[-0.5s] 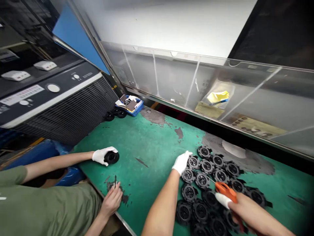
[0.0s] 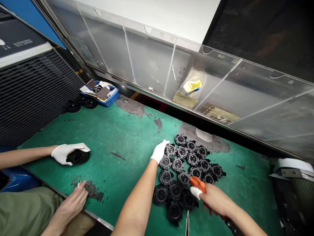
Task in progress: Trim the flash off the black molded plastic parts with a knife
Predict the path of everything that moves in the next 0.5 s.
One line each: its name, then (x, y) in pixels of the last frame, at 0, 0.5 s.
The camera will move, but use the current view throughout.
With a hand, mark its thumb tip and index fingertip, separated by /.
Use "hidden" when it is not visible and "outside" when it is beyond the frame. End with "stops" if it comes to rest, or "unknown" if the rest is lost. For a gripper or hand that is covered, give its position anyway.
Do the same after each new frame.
orange air blow gun: (197, 184) (223, 175)
right hand: (196, 184)/(201, 193) (218, 183)/(222, 196)

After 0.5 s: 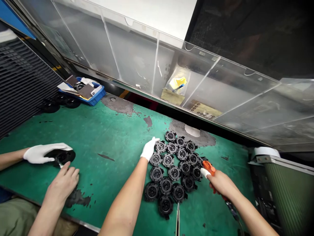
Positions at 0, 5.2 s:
left hand: (159, 141)/(160, 140) outside
right hand: (204, 176)/(207, 187) outside

